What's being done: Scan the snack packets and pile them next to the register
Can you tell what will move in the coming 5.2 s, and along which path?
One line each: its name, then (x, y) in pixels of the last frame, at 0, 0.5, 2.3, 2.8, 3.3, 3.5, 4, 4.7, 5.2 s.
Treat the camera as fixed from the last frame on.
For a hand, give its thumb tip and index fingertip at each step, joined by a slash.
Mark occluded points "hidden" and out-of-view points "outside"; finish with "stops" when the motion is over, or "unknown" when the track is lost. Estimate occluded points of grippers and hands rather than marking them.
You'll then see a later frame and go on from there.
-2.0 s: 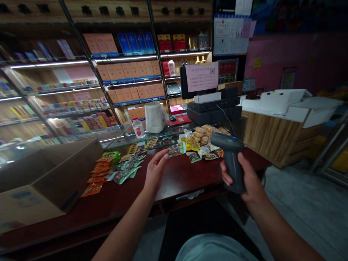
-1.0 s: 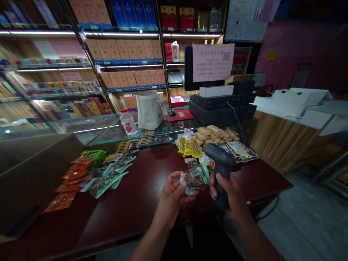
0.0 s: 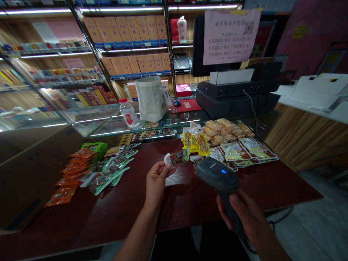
black handheld barcode scanner: (222, 185) (245, 187) hidden hidden hidden (239, 195) (229, 190) (229, 182) (237, 183)
clear green-edged snack packet: (177, 158) (183, 161) (185, 166) stops
clear green-edged snack packet: hidden hidden hidden (156, 173) (158, 171) (157, 171) (176, 187) (207, 211) (170, 163)
left hand: (173, 164)/(171, 163) (179, 166)/(175, 164) (132, 146)/(133, 144) (152, 183)/(157, 181) (159, 175)/(150, 171) (158, 178)/(151, 164) (186, 196)/(182, 184) (206, 218)/(203, 218) (169, 172)/(167, 172)
right hand: (228, 192)/(220, 207) (252, 193)/(242, 212) unknown

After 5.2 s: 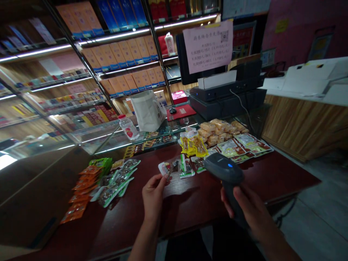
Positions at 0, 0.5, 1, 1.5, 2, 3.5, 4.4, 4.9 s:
black handheld barcode scanner: (227, 178) (211, 187) (210, 189) (213, 190) (247, 177) hidden (199, 190) (205, 188)
clear green-edged snack packet: (171, 168) (168, 171) (169, 171) (172, 170) (187, 173) (199, 180) stops
clear green-edged snack packet: hidden hidden hidden hidden hidden (100, 195) (157, 205) (193, 212)
left hand: (168, 177)/(167, 177) (166, 178)/(165, 177) (167, 178)/(166, 177) (167, 178)/(167, 177) (180, 180)/(178, 182) (118, 192)/(112, 189) (151, 212)/(148, 200) (192, 232)/(195, 214)
right hand: (231, 185)/(224, 198) (218, 194)/(212, 209) (218, 196)/(212, 212) (221, 198)/(217, 214) (257, 183)/(237, 185) unknown

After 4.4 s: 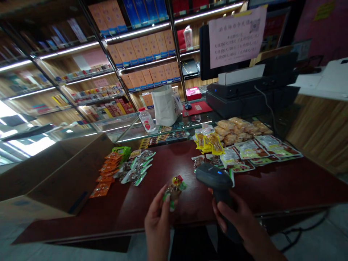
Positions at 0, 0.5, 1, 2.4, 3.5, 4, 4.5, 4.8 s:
black handheld barcode scanner: (217, 184) (224, 183) (227, 181) (231, 175) (236, 176) (238, 184) (222, 194) (223, 195)
clear green-edged snack packet: (174, 192) (212, 203) (217, 196) (217, 192) (210, 199) (191, 181) (178, 168) (179, 168)
left hand: (169, 197)/(165, 186) (209, 222)/(213, 205) (205, 215)/(213, 207) (207, 191)/(206, 194) (216, 230)/(222, 199) (194, 190)/(192, 190) (177, 175)/(176, 178) (177, 176)/(178, 177)
right hand: (217, 200)/(213, 202) (217, 201)/(216, 196) (215, 198)/(217, 193) (220, 192)/(218, 183) (223, 190)/(223, 187) (231, 199)/(227, 192) (226, 207)/(221, 217) (225, 207)/(222, 219)

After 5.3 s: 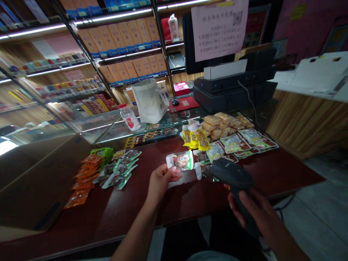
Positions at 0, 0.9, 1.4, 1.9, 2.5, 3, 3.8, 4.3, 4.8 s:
black handheld barcode scanner: (235, 181) (218, 182) (195, 173) (183, 159) (178, 154) (186, 151) (193, 153) (213, 142) (222, 142)
clear green-edged snack packet: (180, 161) (187, 158) (187, 158) (187, 158) (187, 158) (187, 158) (187, 158) (187, 158) hidden
clear green-edged snack packet: hidden hidden hidden (128, 156) (135, 148) (155, 146) (168, 149) (171, 146) (190, 150)
left hand: (177, 167)/(177, 171) (153, 160)/(153, 161) (135, 160)/(126, 154) (134, 161)/(127, 155) (138, 152)/(136, 152) (160, 155)/(163, 156) (171, 157)/(172, 157) (174, 154)/(174, 157) (192, 154)/(189, 160)
right hand: (237, 189)/(227, 191) (221, 193)/(217, 204) (193, 182)/(195, 194) (181, 167)/(185, 180) (174, 161)/(177, 171) (182, 156)/(187, 169) (192, 157)/(196, 170) (212, 146)/(214, 160) (220, 146)/(222, 160)

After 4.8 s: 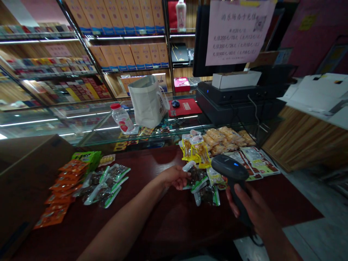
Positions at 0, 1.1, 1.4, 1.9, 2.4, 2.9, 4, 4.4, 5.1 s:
black handheld barcode scanner: (233, 175) (226, 180) (225, 181) (227, 183) (211, 188) (201, 197) (244, 180) (243, 185) (239, 184)
clear green-edged snack packet: hidden (145, 175) (162, 188) (166, 187) (172, 190) (164, 181) (191, 176) (195, 171) (195, 175)
left hand: (193, 175)/(189, 180) (146, 178)/(142, 167) (168, 192)/(158, 177) (164, 189)/(159, 187) (165, 197)/(160, 198) (158, 188)/(155, 191) (181, 174)/(176, 176) (194, 162)/(186, 162) (123, 185)/(113, 178)

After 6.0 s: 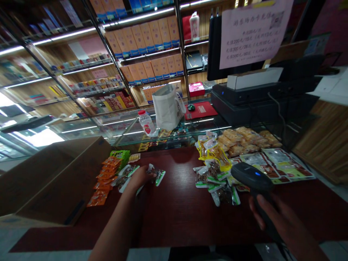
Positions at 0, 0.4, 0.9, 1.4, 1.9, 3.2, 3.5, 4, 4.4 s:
black handheld barcode scanner: (254, 184) (236, 184) (220, 190) (215, 191) (238, 184) (270, 186) (258, 184) (244, 184) (219, 198)
clear green-edged snack packet: (156, 175) (170, 170) (178, 173) (182, 174) (193, 174) (224, 193) (224, 193) (224, 193) hidden
clear green-edged snack packet: hidden (135, 185) (135, 185) (135, 185) (135, 185) (135, 185) (135, 185) (162, 191) (166, 190)
left hand: (154, 175)/(151, 173) (167, 172)/(166, 172) (174, 179)/(172, 179) (176, 180)/(177, 180) (188, 180)/(185, 180) (179, 175)/(177, 171) (151, 184)/(141, 180) (160, 190)/(157, 180) (165, 189)/(161, 188)
right hand: (254, 194)/(251, 207) (237, 193)/(236, 207) (226, 199)/(223, 215) (222, 200)/(221, 216) (244, 192)/(239, 207) (272, 195)/(259, 201) (261, 192)/(252, 200) (246, 194)/(241, 206) (223, 210)/(223, 222)

